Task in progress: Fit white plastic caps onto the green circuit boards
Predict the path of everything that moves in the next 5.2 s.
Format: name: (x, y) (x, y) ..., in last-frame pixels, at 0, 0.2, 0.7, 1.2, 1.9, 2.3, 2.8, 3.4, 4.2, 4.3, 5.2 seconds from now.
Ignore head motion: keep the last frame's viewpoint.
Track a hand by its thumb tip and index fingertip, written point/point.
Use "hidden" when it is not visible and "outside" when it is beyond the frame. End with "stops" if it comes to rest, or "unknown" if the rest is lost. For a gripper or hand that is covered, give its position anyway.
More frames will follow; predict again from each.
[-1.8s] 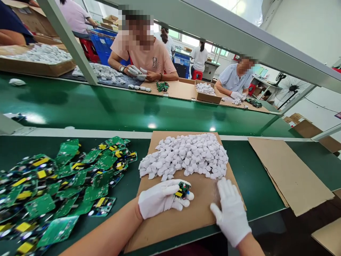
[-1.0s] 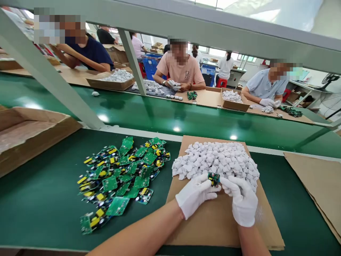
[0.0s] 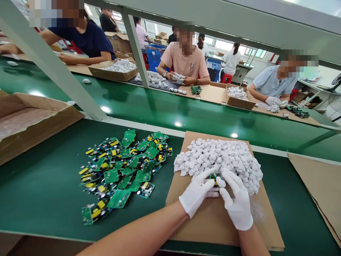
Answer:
green circuit board: (214, 178) (214, 178) (216, 182) (218, 183) (217, 184) (220, 189) (221, 190) (225, 185) (223, 183) (220, 185) hidden
white plastic cap: (221, 182) (219, 184) (217, 188) (217, 187) (217, 188) hidden hidden hidden hidden hidden hidden
left hand: (218, 180)/(220, 171) (221, 183)/(224, 175) (222, 183)/(223, 185) (218, 179)/(220, 183) (221, 181)/(218, 188) (219, 186)/(223, 180) (219, 188)/(222, 184) (226, 188)/(227, 192) (221, 183)/(225, 188) (225, 188)/(227, 189) unknown
right hand: (222, 186)/(220, 175) (219, 186)/(216, 180) (216, 187)/(222, 167) (214, 190)/(220, 169) (215, 187)/(220, 168) (222, 183)/(219, 169) (220, 185)/(216, 170) (220, 182)/(215, 172) (218, 185)/(214, 172) (221, 183)/(215, 173) (214, 189)/(213, 173)

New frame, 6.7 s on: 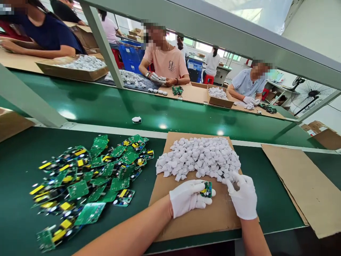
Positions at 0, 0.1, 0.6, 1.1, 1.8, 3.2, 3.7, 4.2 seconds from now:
green circuit board: (206, 189) (206, 188) (205, 189) (206, 188) (206, 188) (202, 181) (200, 181) (204, 181)
left hand: (205, 185)/(208, 185) (206, 185)/(208, 185) (206, 185)/(209, 185) (206, 184)/(209, 185) (207, 184)/(210, 185) (207, 184)/(211, 176) (210, 183)/(209, 184) (207, 181)/(211, 185)
right hand: (228, 179)/(232, 172) (229, 179)/(234, 174) (230, 182)/(234, 185) (241, 188)/(242, 183) (228, 210)/(232, 189) (209, 187)/(208, 175) (204, 188)/(203, 182) (206, 185)/(209, 170)

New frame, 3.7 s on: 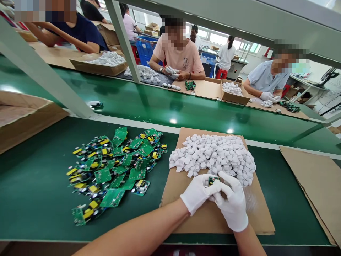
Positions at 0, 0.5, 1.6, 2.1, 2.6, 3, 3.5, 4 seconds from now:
green circuit board: (213, 181) (219, 183) (226, 187) (227, 189) (227, 189) (224, 189) (223, 196) (222, 188)
white plastic cap: (221, 183) (221, 187) (227, 193) (226, 192) hidden hidden hidden hidden
left hand: (225, 185)/(222, 185) (221, 183)/(224, 187) (222, 185)/(224, 190) (219, 180)/(223, 187) (226, 187)/(225, 188) (226, 187)/(225, 189) (221, 182)/(224, 183) (223, 182)/(223, 190)
right hand: (217, 188)/(216, 183) (219, 186)/(222, 170) (217, 187)/(218, 172) (217, 190)/(218, 172) (223, 184)/(217, 171) (221, 184)/(216, 171) (218, 186)/(217, 170) (219, 186)/(217, 170)

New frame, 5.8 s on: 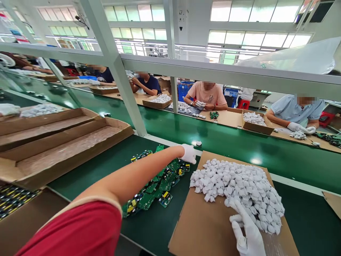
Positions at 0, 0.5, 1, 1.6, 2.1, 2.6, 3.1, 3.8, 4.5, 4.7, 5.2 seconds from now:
green circuit board: (186, 167) (196, 175) (214, 187) (241, 225) (240, 226) (240, 225) (240, 223) (236, 206) (234, 202) stops
white plastic cap: hidden hidden hidden (265, 223) (262, 229) (260, 231) (260, 228) (251, 208) (251, 211) (247, 208) (246, 208)
right hand: (235, 220)/(236, 200) (237, 219)/(236, 200) (293, 229)/(288, 215) (262, 223)/(265, 220) (262, 229)/(267, 236) (258, 227)/(259, 229) (263, 224)/(260, 216) (256, 206)/(253, 202) (255, 210)/(250, 206) (249, 211)/(250, 208) (252, 213)/(250, 202)

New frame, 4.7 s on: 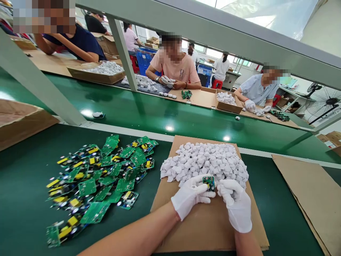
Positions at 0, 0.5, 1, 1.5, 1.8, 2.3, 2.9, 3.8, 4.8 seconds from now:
green circuit board: (209, 183) (209, 183) (208, 183) (208, 184) (208, 185) (210, 189) (212, 191) (212, 196) (211, 187)
white plastic cap: (221, 186) (219, 185) (214, 186) (211, 189) (212, 190) (212, 193) (212, 196) (214, 193) (211, 192)
left hand: (210, 185)/(211, 177) (210, 187)/(213, 179) (212, 191)/(212, 175) (213, 187)/(216, 186) (212, 185)/(214, 188) (215, 191)/(214, 198) (215, 190)/(218, 198) (211, 193)/(217, 193) (216, 191)/(218, 196)
right hand: (222, 188)/(223, 185) (225, 189)/(223, 178) (216, 193)/(217, 187) (212, 191)/(211, 182) (213, 193)/(210, 187) (210, 198)/(210, 190) (213, 193)/(210, 180) (218, 190)/(213, 179) (215, 189)/(211, 177)

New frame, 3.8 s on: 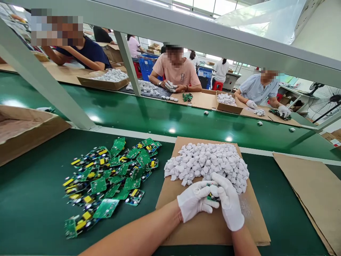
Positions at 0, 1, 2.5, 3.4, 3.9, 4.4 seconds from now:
green circuit board: (213, 193) (211, 184) stops
left hand: (212, 189)/(217, 189) (216, 187)/(219, 192) (216, 185)/(224, 188) (211, 184)/(212, 194) (212, 182)/(219, 192) (212, 183)/(216, 190)
right hand: (219, 187)/(213, 176) (216, 186)/(212, 175) (214, 188)/(212, 178) (214, 186)/(210, 189) (214, 186)/(211, 179) (215, 185)/(212, 176)

